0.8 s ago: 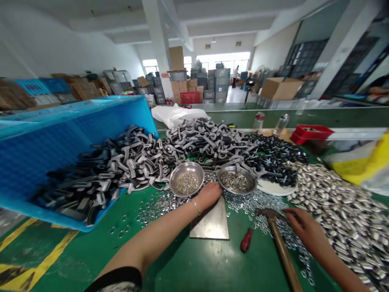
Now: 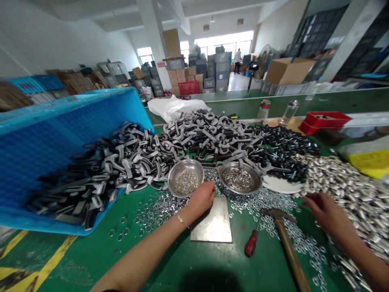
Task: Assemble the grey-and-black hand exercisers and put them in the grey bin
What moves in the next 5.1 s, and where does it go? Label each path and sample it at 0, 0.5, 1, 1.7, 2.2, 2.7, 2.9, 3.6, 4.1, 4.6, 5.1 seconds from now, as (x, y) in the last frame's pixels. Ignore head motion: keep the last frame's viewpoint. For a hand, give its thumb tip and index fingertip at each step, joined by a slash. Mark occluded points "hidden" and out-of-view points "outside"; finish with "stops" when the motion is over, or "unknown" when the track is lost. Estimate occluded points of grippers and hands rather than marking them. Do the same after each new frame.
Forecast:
short grey-and-black exerciser handle: hidden hidden hidden hidden hidden hidden (146, 183) (199, 228) (157, 267) (181, 235) (202, 239)
shiny metal spring sleeve: hidden (208, 227) (207, 235) (204, 229) (204, 229) (212, 232) (207, 227) (212, 231) (154, 244) (175, 221) (195, 223)
left hand: (213, 192)/(216, 191) (201, 225)/(201, 223) (204, 234)/(205, 232) (201, 231)/(203, 228) (199, 233)/(201, 230) (149, 181)/(149, 183) (152, 181)/(150, 178) (202, 234)/(199, 220) (157, 247)/(164, 251) (180, 224)/(187, 222) (200, 226)/(204, 226)
right hand: (301, 200)/(302, 200) (211, 222)/(211, 225) (209, 231)/(210, 234) (207, 228)/(207, 233) (206, 227)/(204, 228) (213, 234)/(212, 228) (206, 230)/(207, 224) (210, 234)/(212, 228) (177, 239)/(176, 236) (195, 225)/(192, 223) (209, 242)/(210, 238)

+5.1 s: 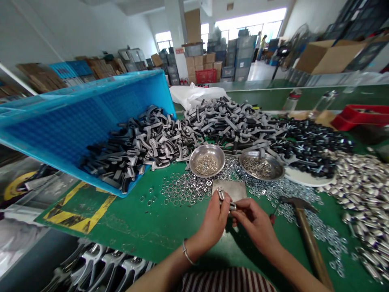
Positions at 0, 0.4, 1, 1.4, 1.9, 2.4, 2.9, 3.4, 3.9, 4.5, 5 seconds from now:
short grey-and-black exerciser handle: (228, 208) (226, 207) (234, 209) (232, 204) (231, 208) (230, 211) (226, 210) (229, 221) (229, 213) (226, 217) (225, 198)
shiny metal spring sleeve: (221, 195) (220, 191) (232, 194) (223, 186) (223, 194) (226, 200) (221, 197) (228, 216) (224, 198) (225, 211) (230, 199)
black-knobbed adjusting screw: hidden hidden (325, 161) (275, 196) (242, 210) (237, 214) (235, 215) (237, 224) (236, 215) (233, 220) (229, 203)
left hand: (227, 198)/(229, 200) (228, 194)/(231, 197) (246, 195)/(244, 203) (230, 186)/(235, 191) (229, 196)/(232, 201) (234, 203)/(232, 206) (227, 201)/(225, 205) (235, 215)/(234, 217) (227, 199)/(230, 201) (232, 210)/(233, 211) (245, 187)/(242, 182)
right hand: (234, 212)/(235, 210) (257, 216)/(250, 202) (319, 162)/(325, 159) (276, 195)/(280, 191) (243, 214)/(244, 213) (237, 210)/(236, 227) (230, 219)/(234, 224) (236, 214)/(233, 246) (232, 217)/(237, 221) (235, 215)/(233, 232) (254, 227)/(254, 235)

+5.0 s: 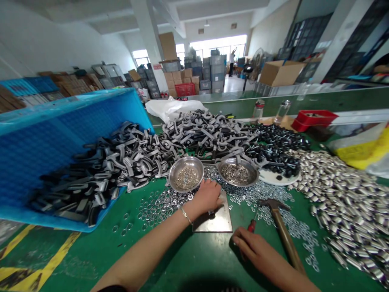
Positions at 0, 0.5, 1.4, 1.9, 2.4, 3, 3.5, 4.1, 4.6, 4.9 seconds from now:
wooden-handled claw hammer: (284, 232) (284, 228) (264, 241) (254, 224) (239, 219) hidden hidden (243, 220) stops
short grey-and-black exerciser handle: (210, 209) (205, 207) (205, 207) (208, 207) (208, 209) (205, 208) (207, 203) (195, 232) (205, 233) (207, 236)
long grey-and-black exerciser handle: hidden hidden hidden hidden hidden hidden (215, 154) (220, 248) (221, 258) (217, 253)
shiny metal spring sleeve: (212, 212) (216, 201) (216, 201) (216, 201) hidden hidden (220, 198) (215, 220) (219, 221) (220, 225)
left hand: (224, 196)/(221, 192) (238, 171)/(237, 171) (231, 232)/(235, 229) (209, 198)/(208, 201) (214, 217)/(204, 191) (207, 158)/(208, 156) (219, 149)/(219, 147) (197, 218)/(205, 224) (210, 224)/(213, 232) (213, 236)/(211, 227)
right hand: (234, 238)/(236, 247) (285, 244)/(286, 237) (262, 236)/(259, 243) (250, 227)/(248, 232) (242, 222)/(232, 204) (218, 202)/(212, 201) (218, 199)/(217, 198) (213, 219)/(216, 230) (216, 228)/(220, 234) (216, 232)/(217, 240)

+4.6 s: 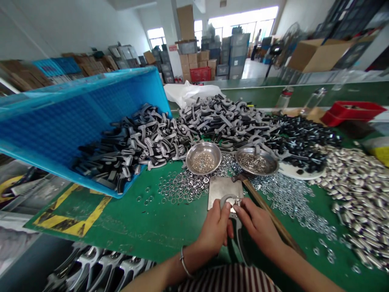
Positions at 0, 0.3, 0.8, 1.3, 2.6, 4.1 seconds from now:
short grey-and-black exerciser handle: (224, 211) (225, 213) (234, 216) (230, 200) (222, 194) (225, 197)
long grey-and-black exerciser handle: (239, 233) (236, 228) (239, 232) (237, 207) (229, 183) hidden
shiny metal spring sleeve: (237, 203) (239, 206) (247, 207) (238, 188) (234, 189) hidden
left hand: (230, 204)/(230, 211) (232, 214)/(228, 207) (247, 232)/(233, 208) (241, 195)/(236, 183) (232, 176)/(234, 175) (228, 190)/(227, 190)
right hand: (236, 207)/(238, 214) (236, 210)/(236, 218) (239, 211)/(234, 211) (252, 180)/(238, 179) (250, 181)/(246, 182) (248, 194)/(248, 191)

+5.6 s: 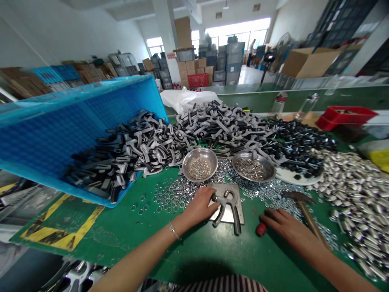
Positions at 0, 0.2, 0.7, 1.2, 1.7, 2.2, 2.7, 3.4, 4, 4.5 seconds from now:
red-handled screwdriver: (263, 226) (277, 203) (240, 185) (227, 184) (250, 196) hidden hidden (253, 204) stops
left hand: (220, 204)/(219, 191) (226, 212)/(225, 196) (226, 210)/(223, 196) (226, 210)/(223, 196) (221, 198)/(216, 188) (194, 170)/(195, 172) (208, 185)/(209, 185) (221, 208)/(226, 201) (215, 208)/(225, 200) (218, 211)/(225, 201)
right hand: (279, 223)/(261, 217) (269, 204)/(267, 202) (235, 185)/(237, 188) (224, 187)/(226, 189) (251, 193)/(254, 191) (199, 171)/(200, 166) (199, 168)/(201, 166) (241, 203)/(240, 209) (225, 202)/(224, 203) (235, 213)/(223, 204)

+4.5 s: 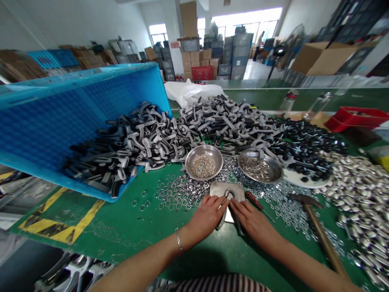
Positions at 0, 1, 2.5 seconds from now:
wooden-handled claw hammer: (321, 233) hidden (279, 226)
left hand: (223, 212)/(231, 201) (202, 168)/(203, 169) (227, 188)/(226, 190)

